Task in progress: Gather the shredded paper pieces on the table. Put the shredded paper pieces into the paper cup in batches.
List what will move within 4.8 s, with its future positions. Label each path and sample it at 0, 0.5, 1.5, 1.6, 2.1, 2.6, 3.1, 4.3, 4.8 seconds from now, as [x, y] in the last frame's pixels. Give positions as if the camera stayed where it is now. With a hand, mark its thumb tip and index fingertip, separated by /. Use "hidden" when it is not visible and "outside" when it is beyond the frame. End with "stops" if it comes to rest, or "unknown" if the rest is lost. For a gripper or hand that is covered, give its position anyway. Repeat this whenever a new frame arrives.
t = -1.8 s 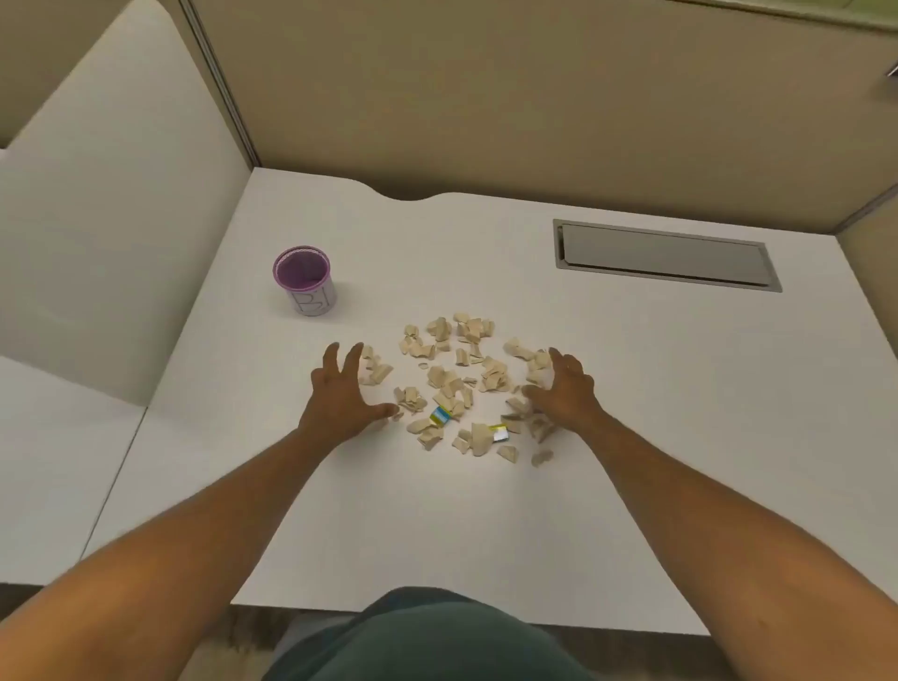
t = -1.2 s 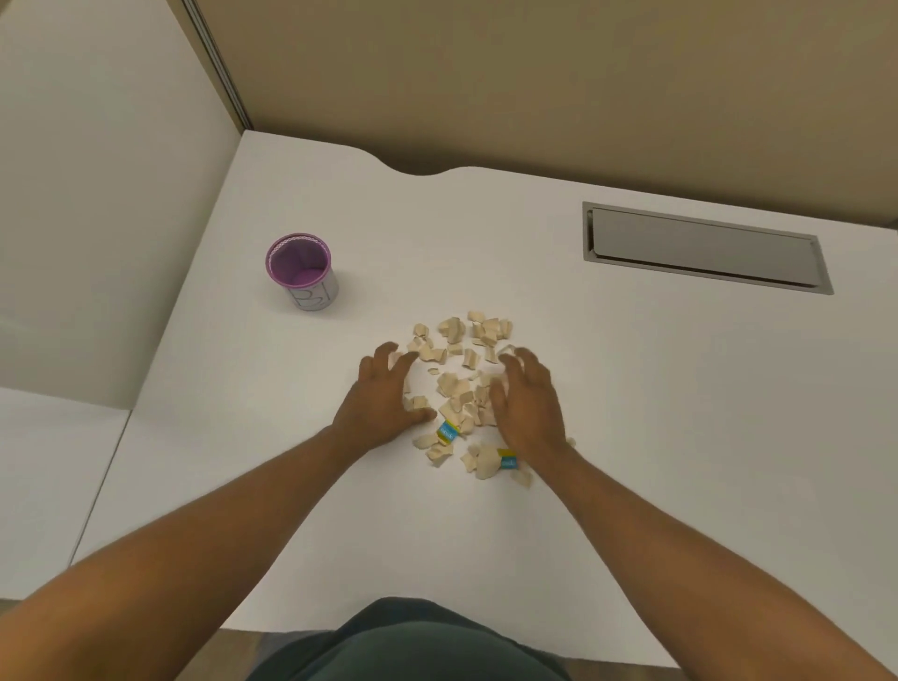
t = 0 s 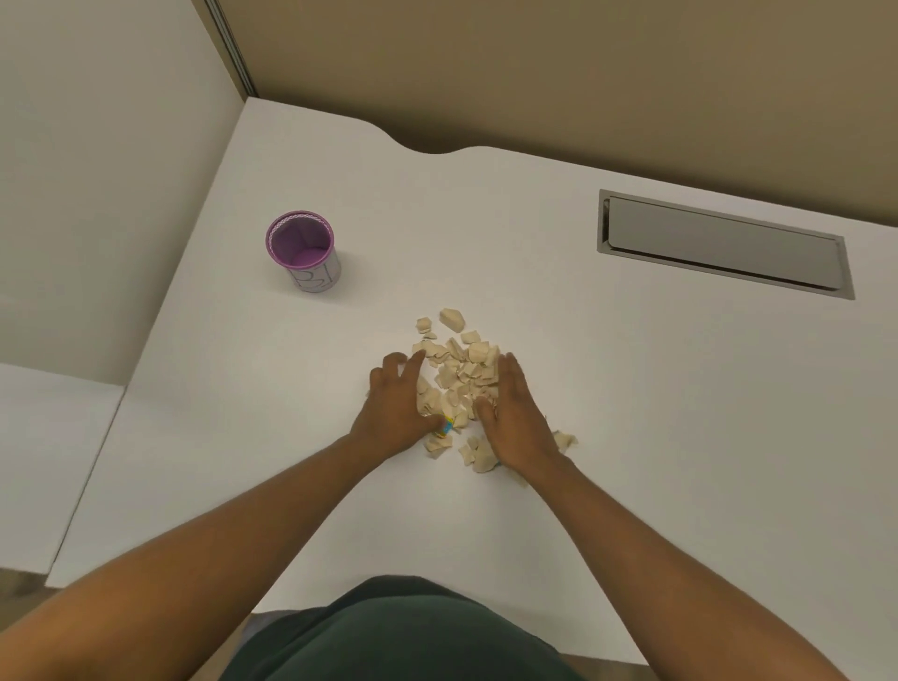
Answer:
shredded paper pieces: [460, 389] [457, 388] [455, 400] [459, 398] [465, 400] [437, 303] [310, 249] [452, 411] [453, 409]
left hand: [445, 422]/[420, 352] [445, 401]/[448, 373] [309, 234]/[304, 230] [312, 239]/[303, 231] [302, 221]/[302, 212] [356, 394]/[340, 337] [366, 399]/[344, 337] stops
right hand: [483, 396]/[506, 355] [469, 404]/[459, 372] [484, 403]/[469, 392] [484, 403]/[467, 393] [485, 398]/[470, 392] [405, 303]/[398, 297] [302, 252]/[302, 244] [426, 389]/[426, 362] [405, 411]/[404, 375]

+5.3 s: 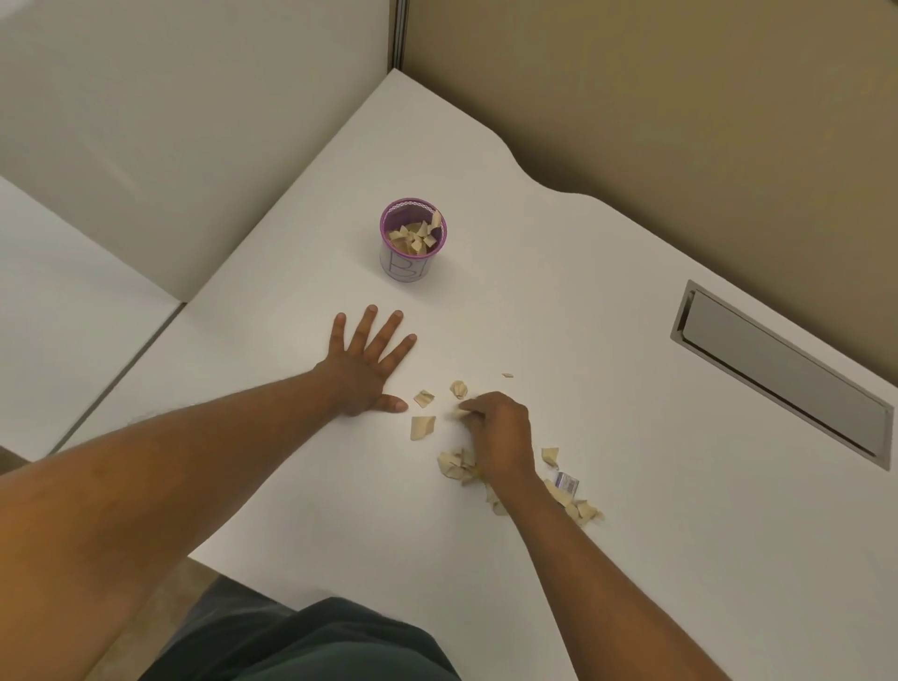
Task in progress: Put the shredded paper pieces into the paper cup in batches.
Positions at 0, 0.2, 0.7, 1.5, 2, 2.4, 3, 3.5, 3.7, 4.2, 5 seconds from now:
shredded paper pieces: [471, 418] [471, 393] [411, 243] [512, 482] [484, 458] [488, 465] [515, 478] [494, 464] [496, 466] [496, 456] [498, 466]
left hand: [410, 400]/[407, 331] [410, 400]/[407, 330] [410, 402]/[407, 331] [408, 398]/[405, 327] [411, 398]/[407, 330] [408, 402]/[408, 332] [410, 400]/[407, 333] [429, 450]/[440, 400] [452, 505]/[469, 428] [484, 496]/[489, 448] [450, 492]/[486, 441]
right hand: [472, 416]/[459, 409] [467, 385]/[468, 376] [417, 239]/[420, 234] [488, 241]/[472, 229] [445, 404]/[468, 369] [446, 433]/[434, 407] [547, 523]/[587, 472] [495, 498]/[528, 456] [490, 501]/[549, 450] [495, 491]/[501, 461] [511, 514]/[526, 479]

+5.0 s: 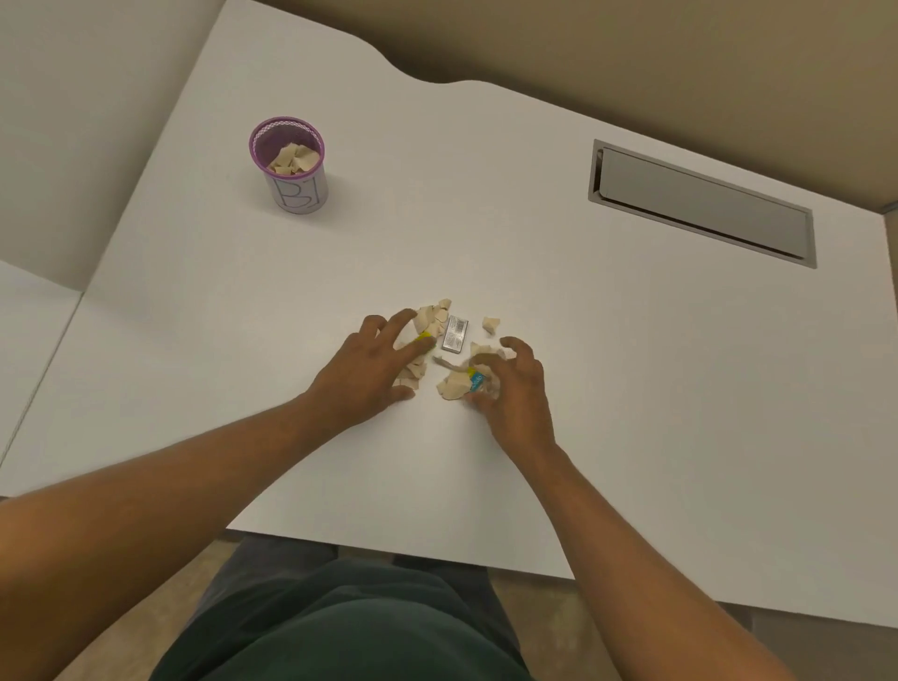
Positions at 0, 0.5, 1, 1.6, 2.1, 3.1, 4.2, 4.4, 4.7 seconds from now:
shredded paper pieces: [448, 358] [441, 348] [444, 358] [448, 361] [458, 381] [292, 164] [287, 166] [443, 326] [443, 326]
left hand: [408, 393]/[427, 337] [402, 362]/[410, 368] [314, 183]/[327, 175] [287, 160]/[296, 166] [295, 131]/[313, 136] [354, 330]/[342, 280] stops
right hand: [469, 396]/[474, 360] [460, 397]/[451, 382] [472, 399]/[454, 384] [475, 397]/[452, 383] [473, 391]/[457, 376] [307, 174]/[300, 158] [291, 157]/[286, 168] [293, 151]/[286, 157] [425, 176]/[410, 179]

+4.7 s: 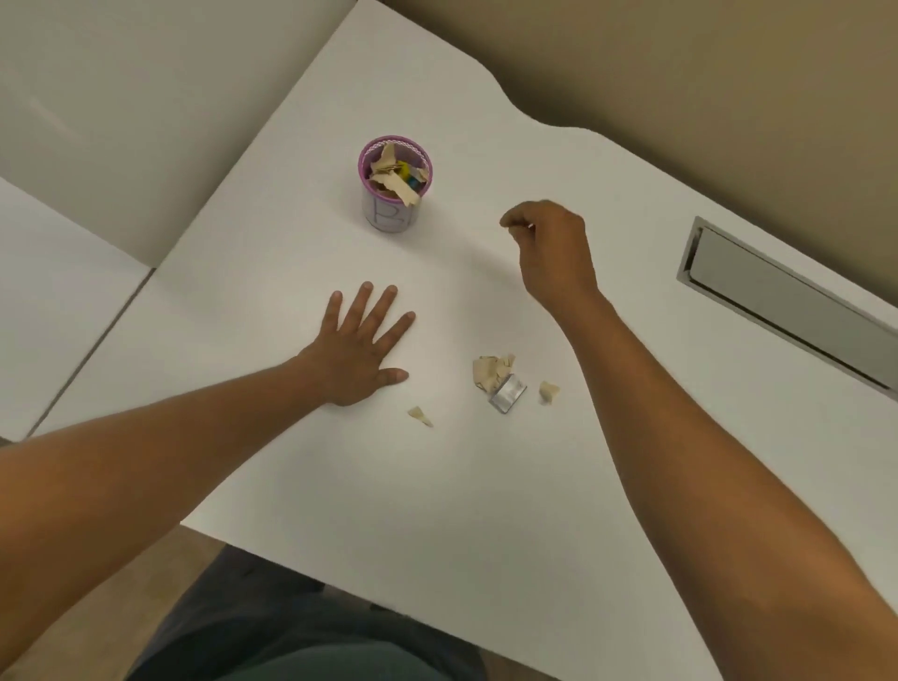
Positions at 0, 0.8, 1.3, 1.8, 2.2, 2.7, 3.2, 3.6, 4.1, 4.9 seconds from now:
shredded paper pieces: [498, 381] [492, 379] [490, 380] [501, 387] [497, 386] [504, 345] [384, 167] [377, 180] [498, 370] [442, 247]
left hand: [405, 368]/[406, 309] [472, 403]/[498, 353] [467, 375]/[465, 379] [414, 206]/[428, 200] [393, 184]/[394, 172] [391, 169]/[402, 154] [399, 378]/[406, 325] stops
right hand: [524, 231]/[506, 229] [490, 408]/[522, 370] [488, 409]/[504, 382] [510, 415]/[497, 397] [504, 410]/[495, 393] [492, 344]/[501, 324] [393, 170]/[383, 163] [393, 188]/[377, 181] [527, 335]/[513, 328] [434, 244]/[424, 232]

